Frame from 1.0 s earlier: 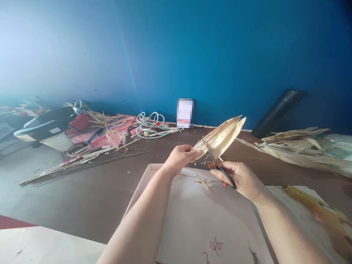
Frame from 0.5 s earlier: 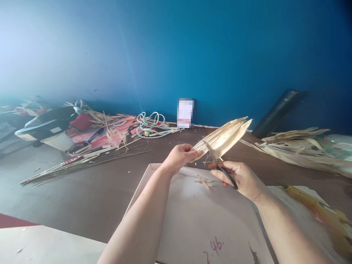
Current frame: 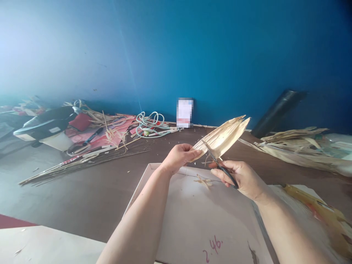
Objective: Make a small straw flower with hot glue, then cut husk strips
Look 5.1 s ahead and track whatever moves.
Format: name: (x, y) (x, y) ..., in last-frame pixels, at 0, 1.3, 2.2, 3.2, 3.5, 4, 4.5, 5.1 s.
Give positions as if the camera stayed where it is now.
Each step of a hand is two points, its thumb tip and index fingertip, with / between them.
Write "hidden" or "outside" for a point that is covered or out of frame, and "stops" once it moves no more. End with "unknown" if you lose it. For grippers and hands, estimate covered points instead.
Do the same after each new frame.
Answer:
dried corn husk: (223, 136) (218, 135) (190, 123) (189, 122) (189, 122) (189, 123) (192, 125) (192, 129)
black-handled scissors: (221, 165) (220, 165) (209, 169) stops
left hand: (203, 150)/(195, 156) (203, 156)/(196, 160) (198, 145)/(195, 148) (198, 146)/(195, 148) (198, 145)/(195, 148) (198, 146)/(196, 149) (199, 147)/(197, 151) (196, 144)/(193, 147)
right hand: (212, 172)/(209, 166) (211, 171)/(208, 168) (201, 174)/(199, 173) stops

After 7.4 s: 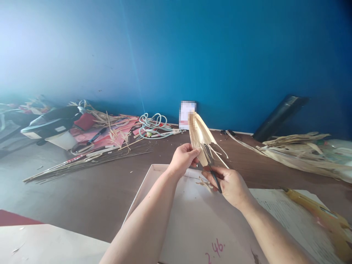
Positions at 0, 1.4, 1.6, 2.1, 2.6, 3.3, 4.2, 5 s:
dried corn husk: (200, 135) (206, 137) (206, 137) (206, 138) (208, 138) (211, 136) (204, 131) (207, 135)
left hand: (201, 149)/(197, 153) (208, 154)/(205, 156) (208, 154)/(205, 155) (208, 155)/(205, 156) (210, 156)/(205, 158) (207, 153)/(203, 157) (193, 144)/(194, 147) (195, 146)/(194, 150)

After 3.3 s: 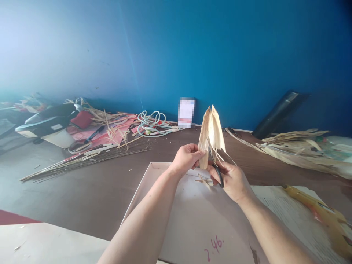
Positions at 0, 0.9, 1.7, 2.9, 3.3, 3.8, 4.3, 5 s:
dried corn husk: (211, 133) (204, 128) (207, 132) (197, 131) (203, 134) (208, 136) (210, 137) (214, 137)
black-handled scissors: (216, 166) (215, 172) (217, 168) (225, 161) (213, 170) stops
left hand: (206, 151)/(202, 154) (193, 142)/(193, 144) (194, 144)/(193, 148) (187, 143)/(187, 145) (191, 146)/(190, 145) (195, 146)/(193, 147) (196, 144)/(194, 146) (202, 145)/(197, 146)
right hand: (207, 170)/(204, 167) (207, 175)/(205, 176) (209, 171)/(208, 174) (218, 162)/(214, 163) (206, 173)/(203, 174) (206, 172)/(205, 179) (206, 172)/(204, 177) (209, 171)/(208, 176)

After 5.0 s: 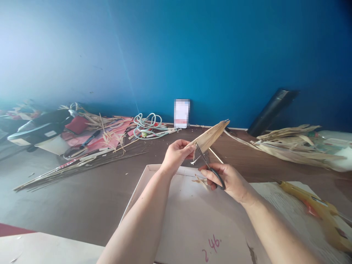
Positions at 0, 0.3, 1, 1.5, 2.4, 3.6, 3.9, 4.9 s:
dried corn husk: (208, 137) (208, 136) (210, 136) (212, 139) (215, 137) (179, 121) (182, 121) (182, 123)
left hand: (196, 145)/(192, 147) (195, 148)/(191, 149) (193, 148)/(192, 148) (192, 149)/(191, 151) (196, 152)/(195, 154) (183, 141)/(182, 143) (185, 142)/(184, 144) (187, 141)/(185, 146)
right hand: (203, 170)/(203, 176) (202, 171)/(201, 175) (204, 171)/(201, 171) (206, 174)/(202, 172) (210, 175)/(205, 171) (200, 174)/(199, 174) stops

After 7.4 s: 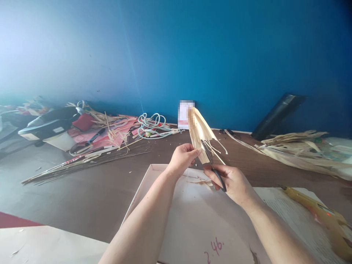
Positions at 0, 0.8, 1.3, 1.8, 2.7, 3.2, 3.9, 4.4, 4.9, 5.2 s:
dried corn husk: (200, 131) (204, 133) (204, 133) (208, 131) (209, 130) (212, 131) (216, 132) stops
right hand: (205, 170)/(203, 171) (207, 174)/(209, 178) (207, 173)/(210, 179) (207, 172)/(205, 170) stops

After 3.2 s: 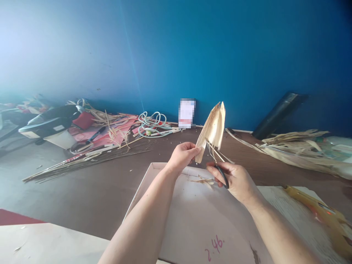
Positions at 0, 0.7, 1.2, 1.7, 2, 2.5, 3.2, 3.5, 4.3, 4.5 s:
dried corn husk: (213, 129) (217, 130) (217, 131) (215, 132) (216, 132) (218, 134) (218, 135) (219, 134) (222, 137) (223, 138)
right hand: (207, 171)/(207, 167) (209, 170)/(207, 166) (208, 171)/(207, 169) (208, 171)/(206, 167) (208, 172)/(206, 167) (212, 172)/(208, 168) (211, 175)/(207, 167) (211, 174)/(208, 168) (214, 174)/(210, 170) (215, 175)/(211, 171)

